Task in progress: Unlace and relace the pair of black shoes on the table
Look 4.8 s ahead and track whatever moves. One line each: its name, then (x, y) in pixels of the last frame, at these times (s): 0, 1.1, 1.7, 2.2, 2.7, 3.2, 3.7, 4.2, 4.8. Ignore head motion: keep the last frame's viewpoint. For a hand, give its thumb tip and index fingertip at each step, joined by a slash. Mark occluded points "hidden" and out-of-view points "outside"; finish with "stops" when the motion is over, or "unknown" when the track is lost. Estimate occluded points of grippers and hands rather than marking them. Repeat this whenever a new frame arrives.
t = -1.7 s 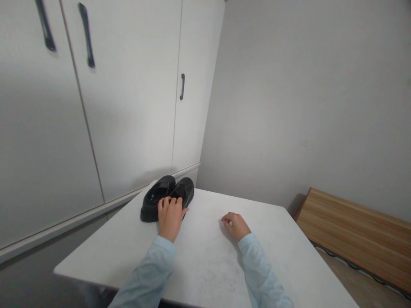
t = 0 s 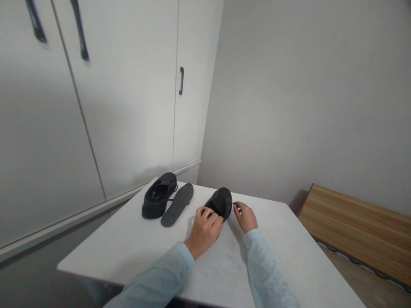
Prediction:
black leather shoe: (218, 207) (222, 218) (223, 223) (225, 224) (228, 225) stops
dark gray insole: (178, 204) (178, 204) (182, 201) (190, 205) (207, 213) (210, 217) (209, 219) stops
left hand: (222, 222)/(222, 222) (232, 241)/(238, 231) (189, 208)/(187, 199) (195, 214)/(195, 206) (210, 220)/(210, 213) (215, 227)/(210, 223) (210, 223)/(209, 222) (204, 208)/(204, 210) (206, 198)/(212, 192)
right hand: (234, 206)/(231, 205) (232, 209)/(231, 199) (232, 210)/(231, 201) (236, 210)/(234, 202) (240, 208)/(237, 204) (241, 206)/(239, 204) (240, 205)/(239, 205) (239, 203)/(236, 204) (234, 219)/(231, 205)

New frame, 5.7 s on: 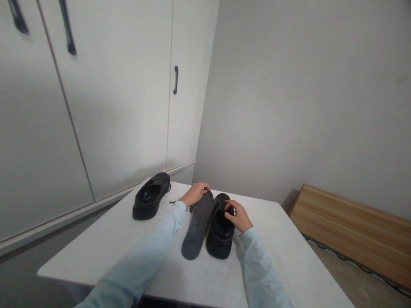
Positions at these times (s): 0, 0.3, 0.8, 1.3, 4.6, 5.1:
dark gray insole: (198, 225) (193, 225) (205, 256) (194, 258) hidden hidden
left hand: (207, 191)/(211, 192) (204, 186)/(207, 187) (219, 208)/(223, 209) (218, 219)/(218, 225) unknown

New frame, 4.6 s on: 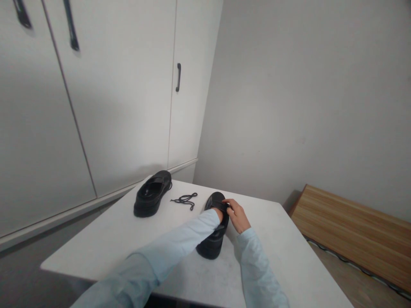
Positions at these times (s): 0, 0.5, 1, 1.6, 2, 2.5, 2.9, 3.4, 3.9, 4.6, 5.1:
black shoelace: (186, 199) (186, 199) (186, 199) (186, 199) (186, 199) (186, 199) (186, 199) (190, 202) (189, 202) (181, 207) (186, 225)
right hand: (228, 210)/(223, 204) (226, 211)/(225, 204) (226, 209)/(224, 205) (226, 209)/(222, 206) (226, 208)/(222, 205) (223, 209)/(220, 205) (223, 210)/(219, 205) (223, 211)/(219, 205) (224, 212)/(217, 202) (224, 219)/(211, 201) (220, 217)/(213, 203)

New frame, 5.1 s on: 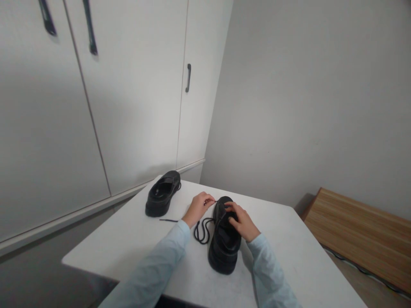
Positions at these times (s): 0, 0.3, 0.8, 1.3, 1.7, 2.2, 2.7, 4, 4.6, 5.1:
black shoelace: (202, 229) (202, 231) (203, 232) (204, 233) (204, 233) (205, 235) (206, 234) (188, 219) (190, 219) (204, 231)
left hand: (215, 201)/(215, 202) (216, 205)/(217, 207) (217, 205)/(219, 205) (219, 204)/(222, 203) (221, 204)/(224, 202) (223, 201)/(229, 203) (225, 203)/(228, 203) (231, 207)/(234, 209) (232, 208)/(235, 206) (230, 203)/(232, 203)
right hand: (232, 220)/(225, 205) (229, 209)/(224, 206) (225, 210)/(222, 204) (226, 209)/(221, 207) (228, 208)/(224, 208) (232, 203)/(229, 206) (237, 200)/(236, 201) (238, 209)/(239, 208) (235, 205)/(237, 210) (234, 207)/(238, 214)

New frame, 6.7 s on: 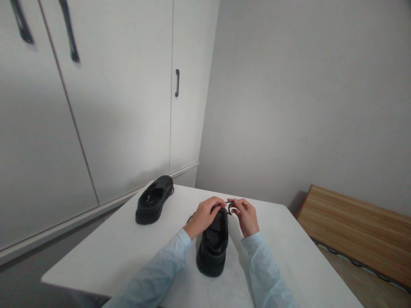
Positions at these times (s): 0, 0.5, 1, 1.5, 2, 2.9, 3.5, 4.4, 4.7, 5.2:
black shoelace: (227, 209) (223, 209) (223, 209) (224, 209) (223, 208) (224, 193) (229, 186) (233, 166) (233, 165) (211, 174)
left hand: (220, 207)/(225, 207) (218, 210)/(222, 206) (222, 211)/(223, 205) (221, 207)/(224, 209) (222, 210)/(223, 210) (226, 181)/(225, 183) (234, 156)/(233, 159) (244, 120)/(242, 124) (242, 119)/(241, 122) (225, 141)/(222, 144)
right hand: (235, 200)/(234, 206) (232, 201)/(229, 206) (225, 206)/(223, 209) (226, 205)/(226, 209) (222, 209)/(224, 204) (214, 221)/(219, 204) (214, 220)/(222, 201) stops

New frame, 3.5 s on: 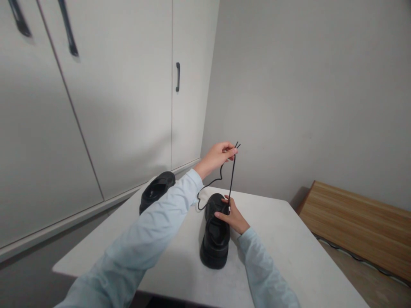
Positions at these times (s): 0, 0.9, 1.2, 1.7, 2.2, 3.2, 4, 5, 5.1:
black shoelace: (231, 181) (236, 161) (236, 160) (213, 169) (199, 200) (197, 211) (195, 209) (199, 212) (199, 213)
left hand: (237, 151)/(236, 155) (247, 114)/(245, 118) (245, 113)/(244, 116) (227, 136)/(225, 139) (211, 173)/(211, 173) (191, 202)/(192, 201) (204, 193)/(206, 193) (209, 207)/(210, 206) (210, 206)/(210, 205)
right hand: (216, 214)/(224, 196) (216, 214)/(225, 196) (215, 214)/(224, 196) (216, 214)/(225, 196) (215, 214)/(224, 195) (215, 214)/(222, 197) (216, 213)/(219, 202) (218, 213)/(213, 206) (218, 212)/(214, 206)

